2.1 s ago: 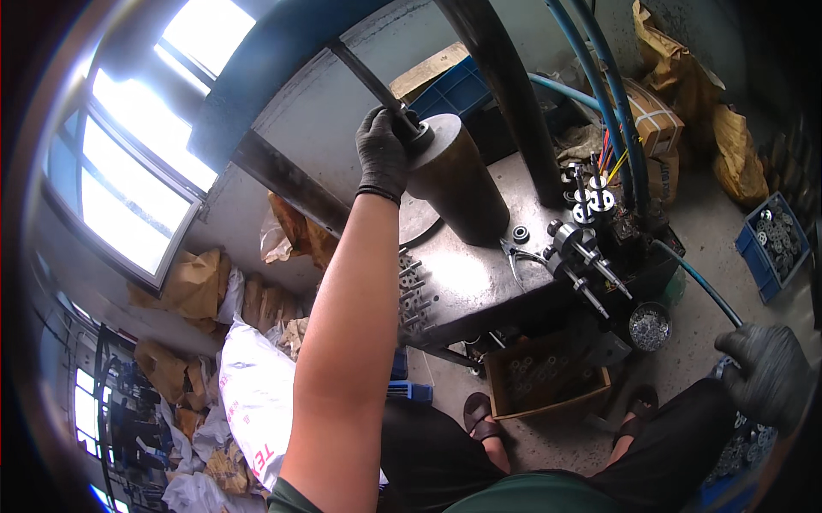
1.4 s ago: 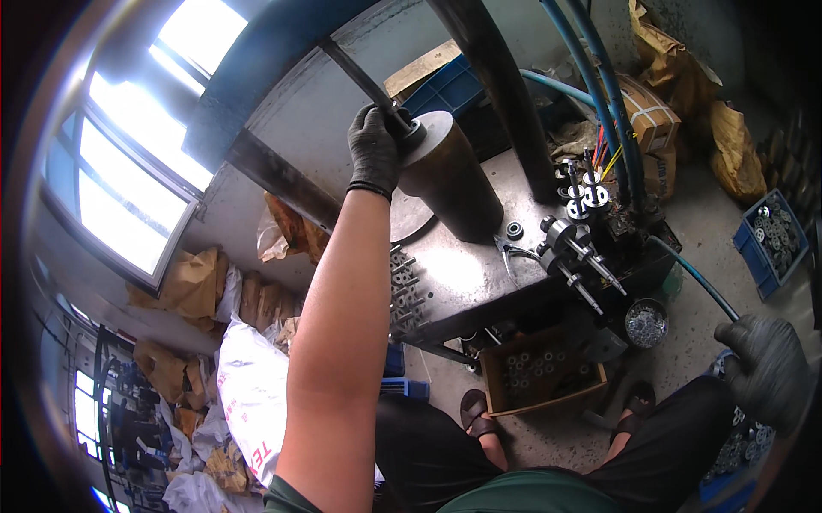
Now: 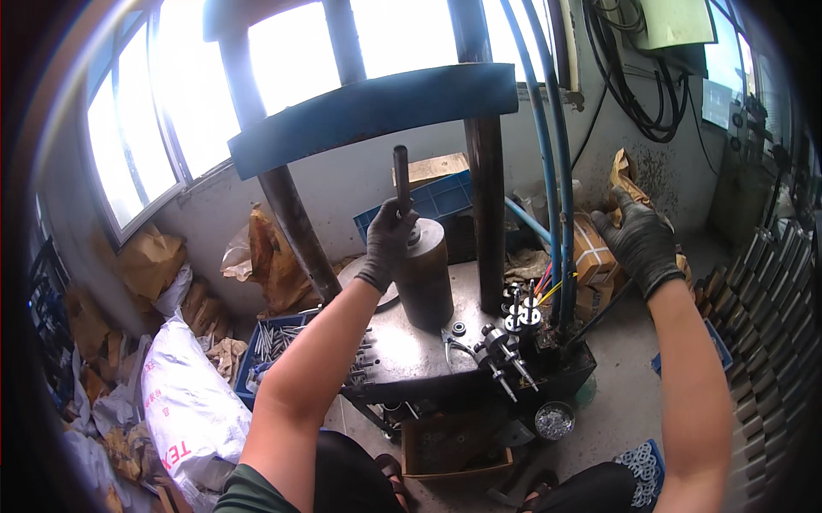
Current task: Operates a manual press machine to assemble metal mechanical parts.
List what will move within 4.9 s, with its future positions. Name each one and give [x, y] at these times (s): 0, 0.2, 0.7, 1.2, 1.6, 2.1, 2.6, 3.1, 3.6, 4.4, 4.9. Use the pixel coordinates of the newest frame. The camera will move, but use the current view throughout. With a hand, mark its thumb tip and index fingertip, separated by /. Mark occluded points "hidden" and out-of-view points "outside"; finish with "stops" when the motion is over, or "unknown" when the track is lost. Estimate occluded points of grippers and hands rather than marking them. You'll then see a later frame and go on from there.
press lever with ball knob: [609, 304] [614, 306] [610, 376] stops
steel sleeve tube: [402, 180] [399, 266] [436, 353] stops
steel shaft with fitted bearing and disc: [408, 231] [418, 282] [445, 407] [457, 420] [456, 391] [448, 390] [437, 397] [332, 292] [327, 291] [333, 299] [338, 305]
left hand: [411, 212]/[410, 204] [429, 273]/[431, 251] [445, 378]/[453, 388] [467, 403]/[474, 409] [472, 403]/[475, 381] [459, 401]/[464, 383] [422, 386]/[436, 381] [304, 277]/[313, 284] [316, 292]/[322, 292] [347, 309]/[346, 302] [348, 303]/[353, 298]
right hand: [597, 213]/[620, 192] [627, 221]/[629, 204] [569, 412]/[566, 396] [486, 439]/[485, 427] [492, 404]/[475, 391] [488, 393]/[469, 397] [471, 408]/[455, 398] [441, 444]/[436, 437] [441, 444]/[445, 433] [468, 411]/[483, 422] [481, 402]/[487, 407]

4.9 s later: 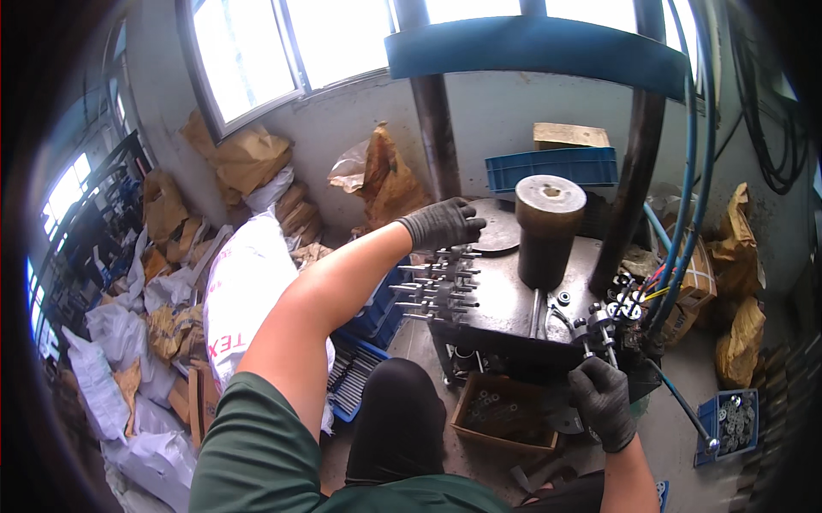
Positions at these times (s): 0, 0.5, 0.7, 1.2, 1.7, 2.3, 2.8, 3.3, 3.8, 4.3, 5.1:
steel shaft with fitted bearing and disc: [456, 239] [450, 220] stops
stepped steel shaft: hidden hidden hidden hidden hidden hidden [365, 337] [514, 294] [554, 290] [559, 292] [579, 371]
left hand: [468, 240]/[473, 236] [363, 342]/[363, 328] [358, 385]/[357, 378] [365, 404]/[362, 406] [368, 401]/[363, 404] [357, 394]/[351, 391] [364, 343]/[364, 331] [517, 306]/[530, 304] [537, 326]/[541, 298] [543, 326]/[545, 303] [559, 402]/[564, 384]
right hand: [571, 377]/[574, 383] [583, 410]/[575, 408] [584, 440]/[576, 431] [593, 447]/[593, 440] [610, 441]/[614, 432] [606, 442]/[611, 436] [595, 434]/[598, 428] [532, 449]/[529, 439] [477, 417]/[473, 395] [473, 414]/[471, 391] [607, 356]/[603, 337]

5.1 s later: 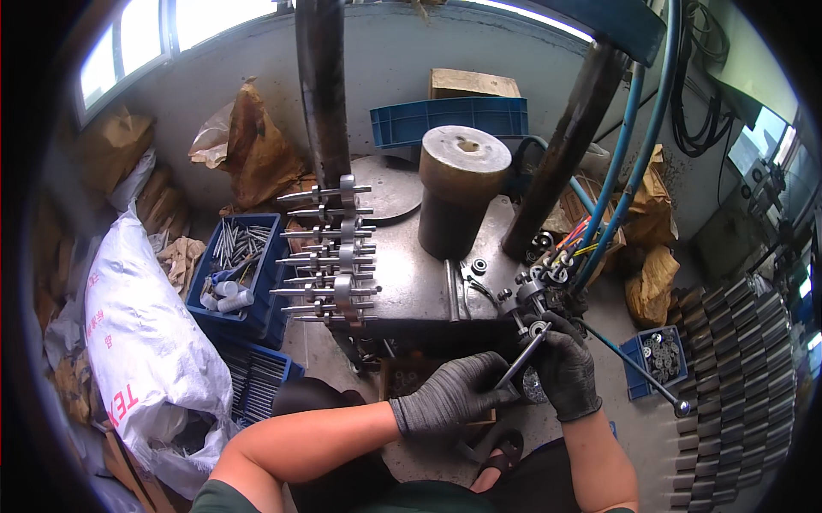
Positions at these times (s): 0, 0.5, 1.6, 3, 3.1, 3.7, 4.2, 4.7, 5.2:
stepped steel shaft: [521, 358] [516, 364] [504, 356] hidden hidden hidden hidden hidden hidden
small metal bearing ring: [539, 330] [541, 332] [495, 363] hidden hidden hidden hidden hidden hidden
left hand: [507, 397]/[506, 373] [498, 402]/[500, 384] [488, 391]/[492, 372] [412, 325]/[411, 305] [412, 325]/[412, 305] [413, 326]/[416, 308] [409, 326]/[412, 306] [414, 328]/[419, 306] [414, 329]/[419, 307]
right hand: [551, 338]/[542, 317] [544, 347]/[544, 323] [503, 359]/[488, 344] [596, 466]/[599, 459] [598, 460]/[600, 454] [609, 455]/[610, 453] [592, 448]/[595, 445] [590, 448]/[598, 446] [592, 448]/[602, 447]

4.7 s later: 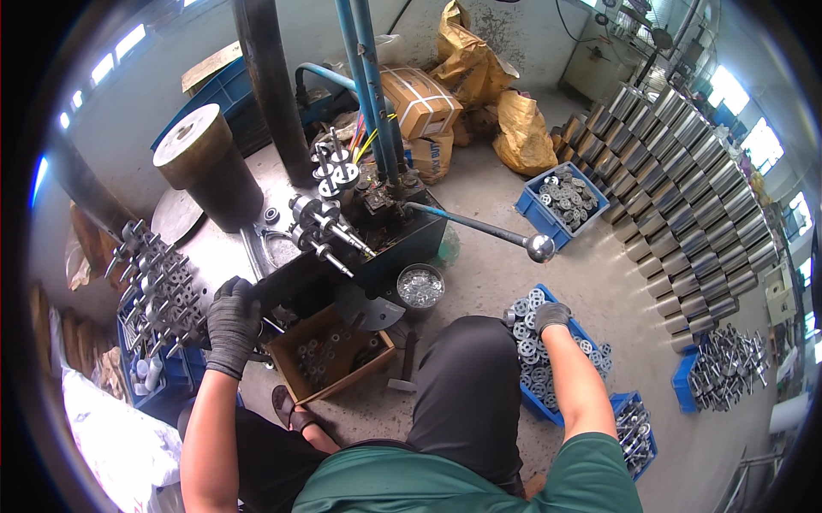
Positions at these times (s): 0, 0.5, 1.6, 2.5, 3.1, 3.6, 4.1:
slotted metal disc: hidden hidden hidden hidden hidden [321, 294] [297, 256]
left hand: [252, 305]/[243, 283] [251, 306]/[244, 284] [248, 306]/[240, 289] [250, 311]/[240, 293] [308, 333]/[306, 313] [356, 338]/[355, 320] [351, 333]/[355, 320]
right hand: [529, 319]/[538, 313] [533, 319]/[545, 311] [541, 341]/[553, 344] [541, 315]/[550, 323] [536, 327]/[537, 314] [339, 330]/[318, 278] [304, 291]/[306, 238]

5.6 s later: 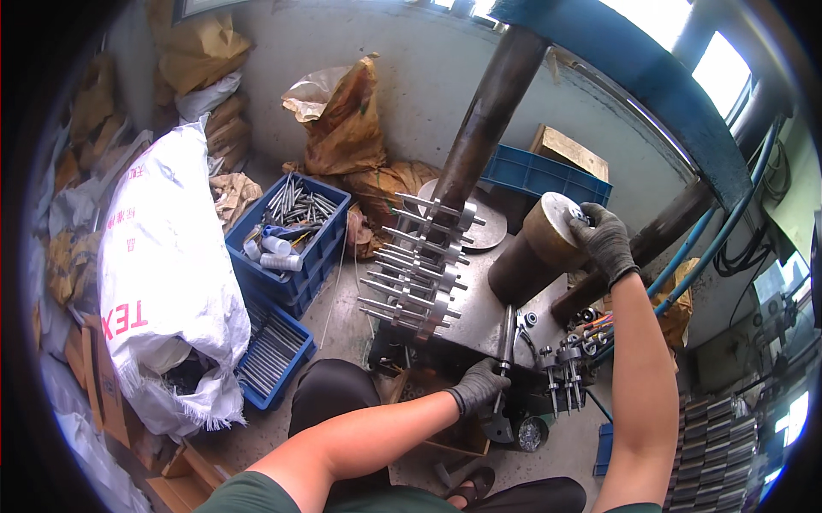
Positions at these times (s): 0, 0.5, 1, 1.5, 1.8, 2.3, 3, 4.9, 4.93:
press lever with ball knob: [604, 410] [604, 410] [624, 425] [630, 383] [628, 384] [615, 429] [605, 428] [595, 439] [595, 440]
steel sleeve tube: [509, 335] [511, 336] [534, 284] [555, 120] [579, 119] [599, 131] [595, 125] [611, 139] [610, 140]
stepped steel shaft: [501, 386] [495, 380] [513, 330] [570, 184] [570, 183] [575, 186] [574, 186] [584, 191] [584, 191]
small metal bearing ring: [505, 367] [499, 367] [516, 325] [572, 180] [573, 176] [580, 179] [577, 179] [589, 181] [588, 182]
left hand: [507, 381]/[503, 370] [504, 386]/[504, 373] [513, 333]/[526, 306] [573, 178]/[577, 161] [572, 175]/[578, 162] [582, 182]/[585, 168] [585, 184]/[578, 184] [592, 195]/[586, 192] [592, 195]/[587, 192]
right hand: [572, 219]/[584, 209] [630, 392]/[643, 392] [652, 435]/[657, 433] [689, 342]/[696, 338] [685, 352]/[688, 350] [641, 439]/[660, 420] [617, 472]/[619, 456] [593, 489]/[599, 495] [593, 489]/[599, 495]

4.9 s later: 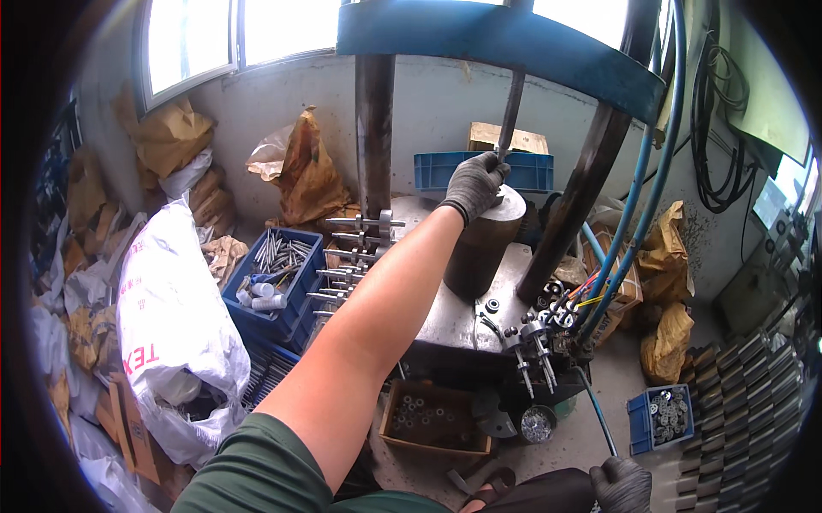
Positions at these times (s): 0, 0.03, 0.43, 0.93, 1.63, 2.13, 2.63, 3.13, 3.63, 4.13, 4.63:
press lever with ball knob: [600, 416] [600, 416] [603, 407] [629, 358] [601, 416] [602, 418] [604, 412] [605, 415] [605, 410] [637, 342] [640, 339]
steel sleeve tube: [511, 109] [511, 110] [507, 115] [501, 113] [506, 114] [507, 119] [503, 123] [503, 127] [502, 127] [502, 122] [504, 133]
stepped steel shaft: [500, 167] [499, 168] [496, 169] [488, 168] [495, 170] [496, 173] [492, 174] [493, 176] [493, 176] [492, 174] [490, 184]
left hand: [507, 168]/[503, 167] [507, 168]/[504, 167] [505, 168]/[502, 162] [489, 153]/[488, 152] [501, 152]/[502, 161] [499, 157]/[501, 163] [498, 161]/[500, 165] [499, 163]/[500, 166] [496, 164]/[500, 164] [497, 159]/[501, 159] [502, 175]/[500, 168]
right hand: [596, 470]/[606, 475] [596, 470]/[606, 475] [617, 448]/[622, 443] [683, 310]/[685, 301] [602, 472]/[605, 470] [598, 479]/[600, 476] [611, 466]/[610, 453] [611, 465]/[610, 455] [618, 457]/[615, 447] [683, 260]/[686, 259] [675, 265]/[682, 270]

